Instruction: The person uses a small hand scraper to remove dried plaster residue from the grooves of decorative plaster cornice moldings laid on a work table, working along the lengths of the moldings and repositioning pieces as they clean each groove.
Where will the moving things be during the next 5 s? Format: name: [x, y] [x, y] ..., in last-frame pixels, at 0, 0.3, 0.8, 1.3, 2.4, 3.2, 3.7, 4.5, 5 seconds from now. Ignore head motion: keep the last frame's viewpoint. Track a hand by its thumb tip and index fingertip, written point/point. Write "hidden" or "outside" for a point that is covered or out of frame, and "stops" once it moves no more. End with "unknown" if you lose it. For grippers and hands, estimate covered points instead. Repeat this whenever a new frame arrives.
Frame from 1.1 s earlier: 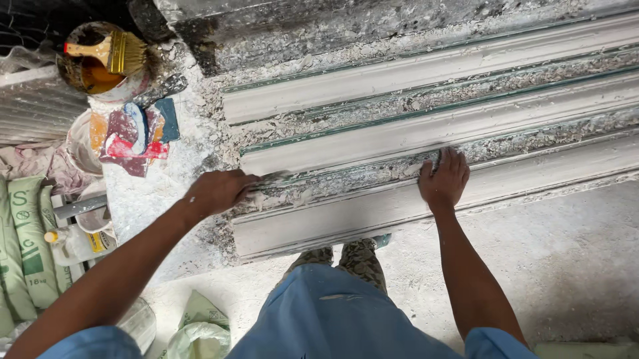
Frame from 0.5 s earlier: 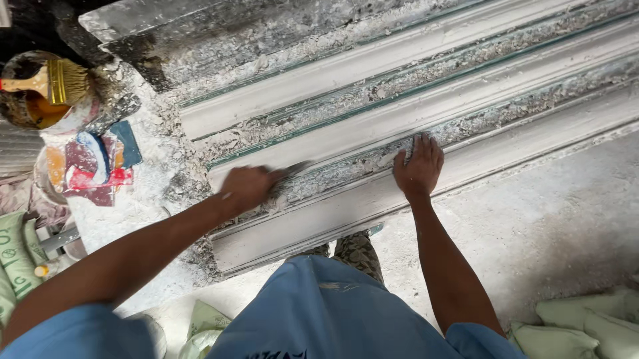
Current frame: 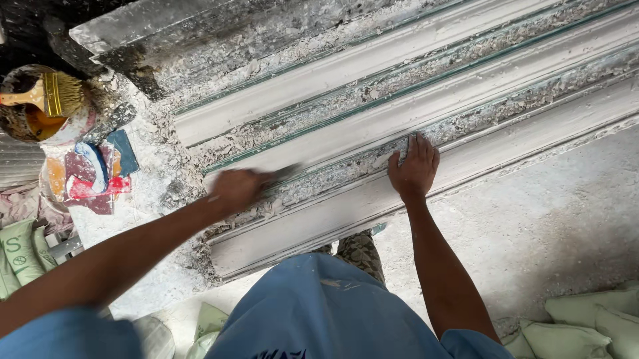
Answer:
small metal hand scraper: [277, 176] [279, 173] [292, 172] [300, 168] [315, 165] [331, 155] [333, 155] [381, 133] [377, 129]
left hand: [266, 187]/[276, 173] [265, 185]/[273, 174] [272, 185]/[285, 171] [281, 186]/[294, 168] [309, 176]/[316, 162] [315, 168]/[330, 153] [318, 168]/[330, 152] [365, 139]/[370, 135] [371, 130]/[367, 134]
right hand: [397, 151]/[413, 135] [397, 150]/[412, 134] [397, 151]/[413, 134] [396, 152]/[413, 135] [394, 152]/[413, 136] [394, 150]/[413, 132] [395, 150]/[414, 132] [394, 154]/[413, 133] [489, 116]/[503, 96]

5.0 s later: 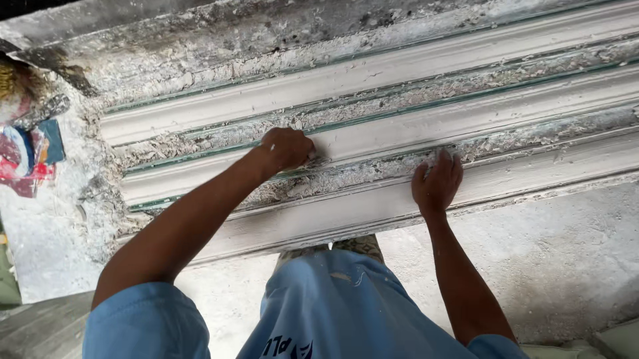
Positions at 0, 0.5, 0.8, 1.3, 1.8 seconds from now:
small metal hand scraper: [312, 157] [286, 183] [298, 182] [330, 178] [340, 175]
left hand: [304, 157]/[302, 160] [252, 198]/[271, 178] [271, 198]/[289, 178] [306, 193]/[317, 176] [317, 188]/[330, 173]

